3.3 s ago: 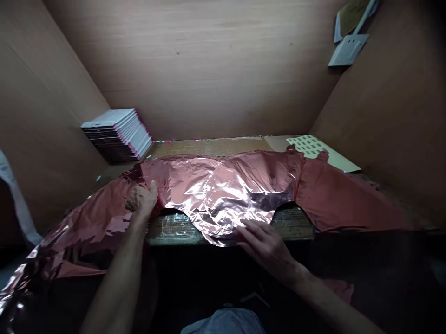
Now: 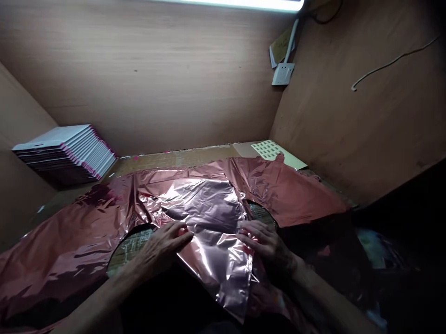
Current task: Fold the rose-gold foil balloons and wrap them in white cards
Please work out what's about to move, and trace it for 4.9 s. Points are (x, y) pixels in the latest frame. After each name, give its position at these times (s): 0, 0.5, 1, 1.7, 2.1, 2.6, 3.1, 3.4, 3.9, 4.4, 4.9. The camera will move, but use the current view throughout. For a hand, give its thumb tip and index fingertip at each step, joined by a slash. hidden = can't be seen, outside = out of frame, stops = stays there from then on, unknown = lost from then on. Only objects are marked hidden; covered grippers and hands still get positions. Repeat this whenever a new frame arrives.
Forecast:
rose-gold foil balloon: (213, 232) (199, 205) (200, 203) (195, 188) (197, 185) (215, 237) (212, 242) (218, 241) (217, 205) (230, 229) (218, 203)
left hand: (177, 240)/(194, 238) (191, 217)/(186, 199) (184, 221)/(192, 212) (198, 179)/(190, 166) (207, 189)/(201, 174) (206, 266)/(221, 239) (196, 261)/(206, 242) (205, 260)/(214, 247) (232, 244)/(220, 210) (232, 277)/(230, 235) (208, 210)/(201, 204)
right hand: (250, 245)/(245, 238) (234, 199)/(235, 206) (235, 192)/(233, 196) (229, 176)/(230, 183) (214, 183)/(216, 179) (233, 238)/(226, 232) (232, 247)/(218, 242) (236, 251)/(222, 247) (226, 220)/(235, 227) (239, 247)/(227, 236) (221, 203)/(227, 199)

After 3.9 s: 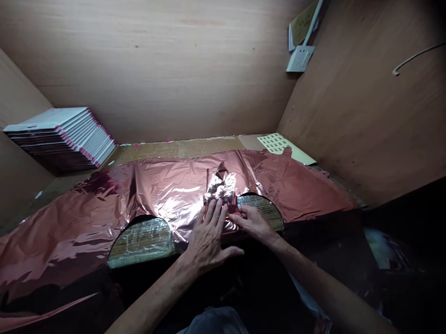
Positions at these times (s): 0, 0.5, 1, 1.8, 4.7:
rose-gold foil balloon: (222, 199) (234, 225) (222, 198) (203, 197) hidden
left hand: (236, 241)/(225, 205) (237, 275)/(235, 232) (211, 204)/(204, 198) (198, 218)/(207, 204) unknown
right hand: (230, 216)/(239, 223) (244, 244)/(231, 233) (225, 198)/(231, 194) (217, 210)/(213, 201) (228, 255)/(224, 258)

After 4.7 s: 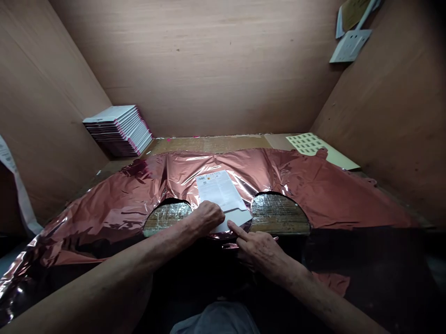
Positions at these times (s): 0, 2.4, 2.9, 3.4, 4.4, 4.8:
white printed card sleeve: (222, 198) hidden hidden (205, 191) (232, 211) (237, 211)

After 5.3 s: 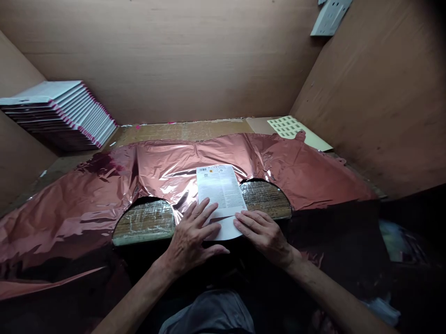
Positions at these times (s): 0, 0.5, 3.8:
rose-gold foil balloon: (185, 167) (185, 167) (166, 182)
white printed card sleeve: (221, 199) (219, 193) outside
left hand: (224, 239)/(220, 221) (214, 214)/(210, 214) outside
right hand: (243, 231)/(234, 223) (232, 211)/(236, 206) (134, 303)/(121, 312)

